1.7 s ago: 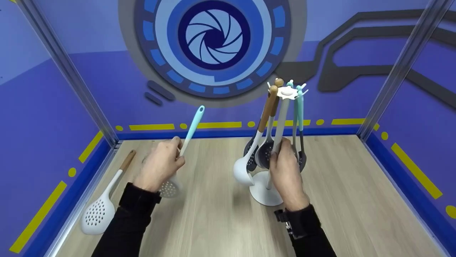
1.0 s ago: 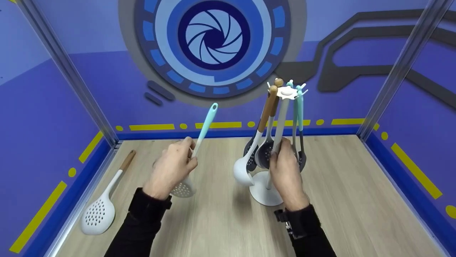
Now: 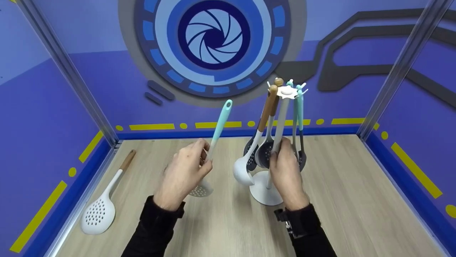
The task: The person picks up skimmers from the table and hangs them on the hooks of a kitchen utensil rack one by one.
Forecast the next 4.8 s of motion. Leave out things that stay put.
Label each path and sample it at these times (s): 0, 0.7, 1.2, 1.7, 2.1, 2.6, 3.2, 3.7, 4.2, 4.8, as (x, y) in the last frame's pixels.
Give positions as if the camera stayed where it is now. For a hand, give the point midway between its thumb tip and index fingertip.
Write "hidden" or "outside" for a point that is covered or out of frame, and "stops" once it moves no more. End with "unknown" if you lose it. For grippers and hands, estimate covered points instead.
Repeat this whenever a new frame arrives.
grey skimmer with teal handle: (212, 148) (222, 146) (233, 147) (242, 147) (246, 146) (252, 146) (254, 146) stops
left hand: (211, 158) (223, 158) (233, 160) (241, 160) (248, 159) (253, 157) (255, 156) stops

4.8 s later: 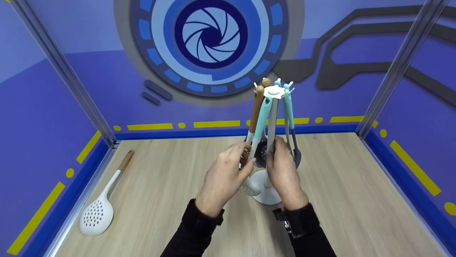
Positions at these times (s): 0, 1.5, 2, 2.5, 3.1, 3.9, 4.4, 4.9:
left hand: (256, 157) (249, 164) (242, 167) (228, 166) (209, 166) (185, 169) (175, 171) (164, 172)
right hand: (273, 147) (274, 150) (276, 156) (270, 167) (265, 182) (261, 195) (256, 203) (252, 212)

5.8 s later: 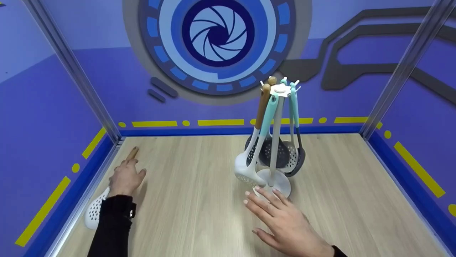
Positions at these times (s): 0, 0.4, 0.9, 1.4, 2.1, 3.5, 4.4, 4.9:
white skimmer with wooden handle: (111, 187) (111, 187) (111, 187) (111, 187) (112, 185) (121, 179) (133, 169) (142, 165)
left hand: (144, 166) (139, 169) (134, 172) (129, 175) (123, 177) (130, 172) (141, 165) (149, 163)

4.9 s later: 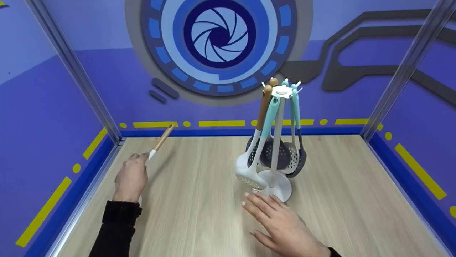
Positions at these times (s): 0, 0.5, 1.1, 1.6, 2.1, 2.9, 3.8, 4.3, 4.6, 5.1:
white skimmer with wooden handle: (143, 166) (153, 161) (164, 158) (175, 157) (185, 158) (202, 165) (223, 174) (235, 179) (241, 182) (249, 184)
left hand: (150, 164) (158, 161) (168, 159) (178, 161) (188, 163) (204, 171) (224, 181) (235, 187) (241, 190) (249, 193)
right hand: (248, 220) (249, 218) (249, 217) (249, 213) (249, 211) (251, 204) (252, 196) (251, 193) (252, 190) (254, 188)

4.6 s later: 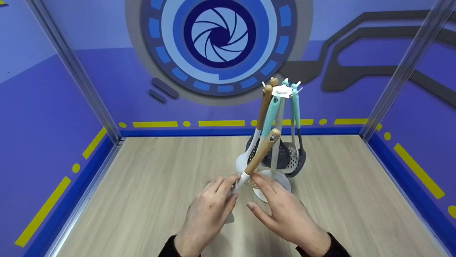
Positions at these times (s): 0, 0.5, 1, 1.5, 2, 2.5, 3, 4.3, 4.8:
white skimmer with wooden handle: (241, 181) (249, 183) (253, 183) (258, 182) (264, 176) (272, 170) (279, 161) (294, 153) (293, 151)
left hand: (241, 189) (249, 192) (253, 193) (257, 193) (250, 190) (238, 181) (225, 174) (204, 169) (203, 170)
right hand: (252, 190) (254, 188) (255, 187) (257, 186) (265, 180) (273, 173) (280, 165) (295, 155) (294, 155)

